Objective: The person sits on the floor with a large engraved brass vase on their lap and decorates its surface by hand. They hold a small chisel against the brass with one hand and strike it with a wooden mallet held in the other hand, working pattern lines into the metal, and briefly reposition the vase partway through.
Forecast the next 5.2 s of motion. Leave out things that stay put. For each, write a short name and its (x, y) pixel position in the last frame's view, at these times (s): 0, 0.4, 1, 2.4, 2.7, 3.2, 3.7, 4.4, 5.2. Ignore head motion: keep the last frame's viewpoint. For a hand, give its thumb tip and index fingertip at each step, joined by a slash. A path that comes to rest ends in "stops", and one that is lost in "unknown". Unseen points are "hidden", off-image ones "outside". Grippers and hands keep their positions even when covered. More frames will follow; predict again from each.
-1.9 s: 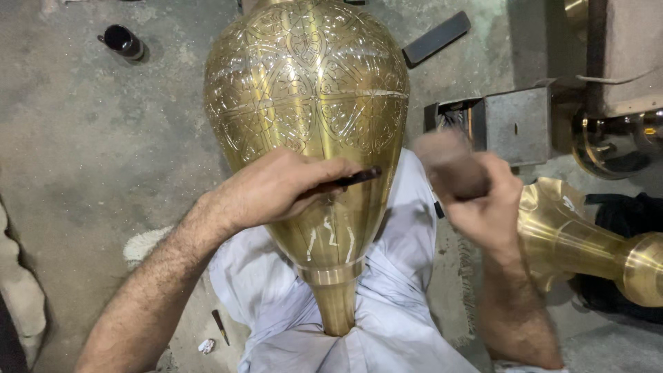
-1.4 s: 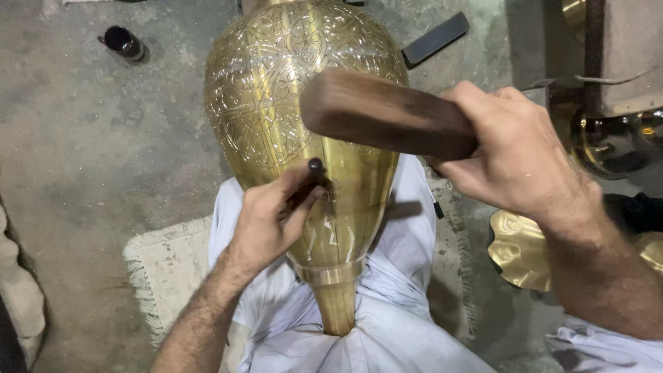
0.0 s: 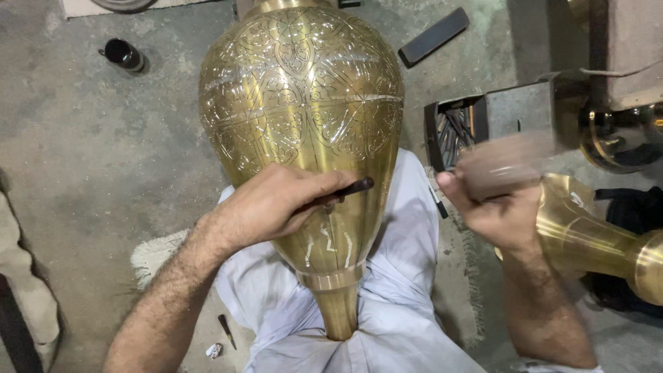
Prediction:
large engraved brass vase: (309, 143) (309, 143) (309, 143) (303, 144) (258, 141) (240, 148) (233, 146) (221, 128) (250, 142)
small dark metal chisel: (350, 190) (357, 196) (372, 220) (159, 307) (132, 322) (100, 329) (110, 322) (116, 316) (139, 313)
flat wooden mallet: (499, 169) (522, 181) (481, 259) hidden hidden hidden hidden hidden hidden
left hand: (324, 201)/(354, 176) (336, 205)/(365, 186) (344, 214)/(379, 211) (161, 300)/(153, 295) (135, 314)/(124, 305) (105, 317)/(93, 305) (117, 309)/(104, 296) (122, 302)/(109, 289) (145, 300)/(133, 289)
right hand: (442, 181)/(460, 162) (441, 191)/(461, 174) (424, 217)/(448, 212) (316, 332)/(314, 304) (297, 325)/(320, 282) (292, 306)/(325, 283) (285, 312)/(335, 275) (289, 317)/(340, 266) (298, 315)/(342, 268)

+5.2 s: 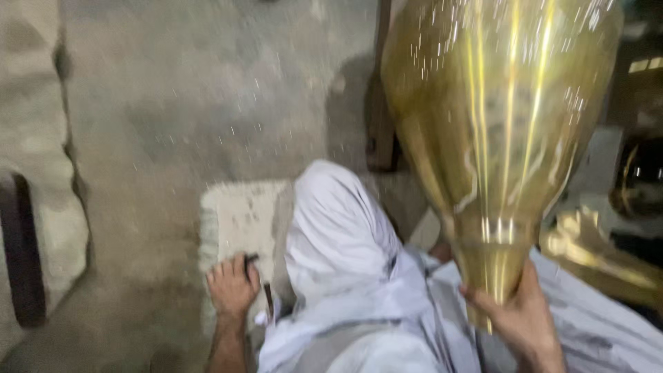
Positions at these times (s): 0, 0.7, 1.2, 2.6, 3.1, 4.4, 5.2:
large engraved brass vase: (495, 104) (502, 100) (512, 113) (506, 116) (497, 126) (447, 135) (439, 131)
small dark metal chisel: (249, 262) (258, 290) (348, 331) (401, 239) (305, 180) (401, 43) (380, 83)
left hand: (256, 249)/(244, 235) (270, 283)/(255, 267) (351, 310)/(346, 312) (400, 245)/(392, 224) (318, 169)/(301, 150) (403, 22)/(407, 44) (396, 83)/(386, 76)
right hand: (465, 291)/(504, 252) (488, 282)/(538, 241) (467, 297)/(511, 242) (481, 308)/(501, 247) (447, 317)/(449, 269) (561, 79)/(527, 68) (544, 117)/(548, 109)

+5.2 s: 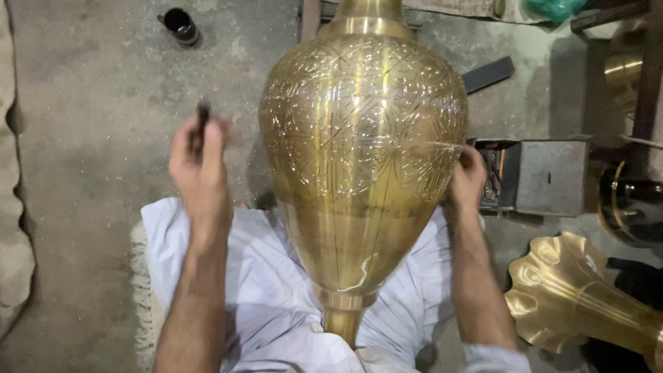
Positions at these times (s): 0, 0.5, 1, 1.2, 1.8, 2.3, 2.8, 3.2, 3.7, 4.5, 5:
large engraved brass vase: (359, 161) (360, 154) (363, 136) (360, 140) (357, 148) stops
small dark metal chisel: (200, 130) (315, 362) outside (254, 336) (256, 253) (334, 189) (424, 168) (434, 180) (439, 193) (383, 174) (328, 215)
flat wooden mallet: hidden hidden hidden hidden hidden hidden (530, 257) (465, 205) (531, 200) (460, 142) (371, 156)
left hand: (212, 128)/(215, 121) outside/(324, 356) outside (265, 350)/(268, 331) (260, 266)/(262, 250) (337, 214)/(340, 176) (411, 193)/(428, 157) (412, 197)/(442, 174) (412, 201)/(444, 190) (376, 194)/(374, 172) (360, 208)/(349, 179)
right hand: (443, 142)/(450, 134) (340, 330)/(343, 298) (357, 341)/(356, 307) (340, 345)/(339, 314) (479, 279)/(490, 270) (442, 304)/(453, 288) (483, 288)/(498, 274) (451, 244)/(475, 218) (487, 230)/(518, 217) (526, 176)/(540, 125) (516, 168)/(504, 127)

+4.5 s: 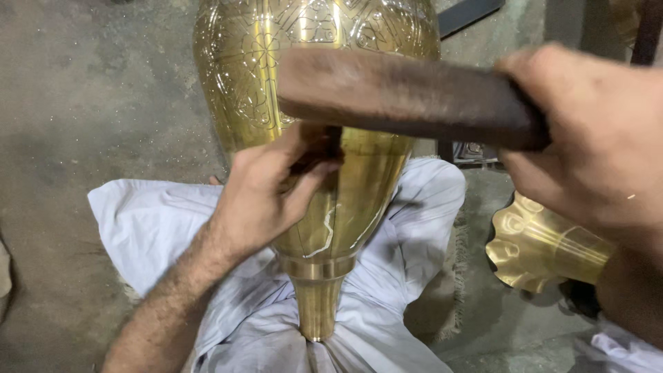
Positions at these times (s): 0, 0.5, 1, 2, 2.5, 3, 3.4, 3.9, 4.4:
small dark metal chisel: (333, 142) (276, 193) (312, 182) (394, 155) (406, 173) (402, 178) (354, 117) (294, 154) (324, 149)
flat wooden mallet: (414, 98) (296, 129) (233, 130) (575, 158) (424, 173) (522, 219) (464, 146) (374, 78) (330, 100)
left hand: (326, 166)/(321, 141) (313, 181)/(297, 150) (308, 192)/(288, 171) (358, 170)/(410, 146) (360, 175)/(416, 162) (349, 173)/(416, 169) (346, 150)/(366, 105) (316, 169)/(291, 143) (320, 168)/(317, 132)
right hand: (490, 135)/(505, 72) (469, 131)/(452, 80) (468, 124)/(442, 82) (476, 177)/(495, 169) (404, 207)/(429, 192) (438, 209)/(467, 197) (444, 188)/(476, 163) (483, 126)/(490, 58) (472, 122)/(456, 44)

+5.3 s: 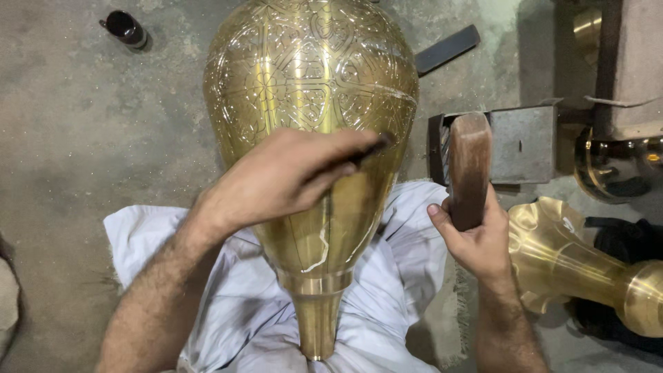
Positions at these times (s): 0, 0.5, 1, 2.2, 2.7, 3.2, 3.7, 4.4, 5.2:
small dark metal chisel: (368, 151) (336, 128) (338, 131) (341, 135) (340, 144) (335, 145) (336, 148) (337, 150) (340, 154)
flat wooden mallet: (468, 171) (404, 114) (391, 75) (407, 53) (384, 102) (381, 119) (385, 99) (383, 89) (477, 36)
left hand: (346, 175)/(374, 140) (335, 162)/(335, 109) (336, 162)/(334, 126) (336, 166)/(338, 125) (336, 171)/(339, 126) (333, 178)/(335, 127) (333, 180)/(333, 138) (332, 178)/(331, 146) (335, 182)/(338, 137)
right hand: (431, 206)/(454, 193) (445, 151)/(457, 122) (436, 122)/(435, 67) (424, 111)/(436, 43) (441, 122)/(445, 58) (431, 146)/(435, 115) (441, 139)/(439, 85) (434, 134)/(429, 86) (443, 126)/(449, 90)

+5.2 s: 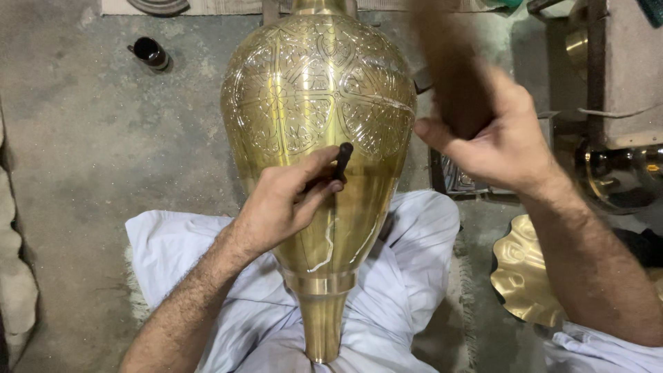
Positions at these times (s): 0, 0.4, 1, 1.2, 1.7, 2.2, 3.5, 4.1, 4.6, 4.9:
small dark metal chisel: (341, 165) (346, 167) (327, 149) (372, 163) (396, 191) (399, 192) (382, 190) (381, 192) stops
flat wooden mallet: (452, 67) (384, 132) (474, 124) (448, 191) (415, 201) (503, 220) (438, 205) (439, 212) (520, 218) (464, 221)
left hand: (336, 189)/(339, 151) (337, 193)/(342, 166) (327, 176)/(332, 137) (352, 187)/(373, 156) (371, 201)/(405, 188) (382, 199)/(404, 189) (362, 202)/(393, 190) stops
right hand: (428, 141)/(431, 110) (443, 153)/(430, 121) (448, 180)/(464, 158) (415, 218)/(428, 204) (405, 229)/(418, 216) (431, 220)/(454, 209) (408, 230)/(423, 220) (432, 228)/(448, 215) (439, 224)/(460, 217) (429, 220)/(453, 211)

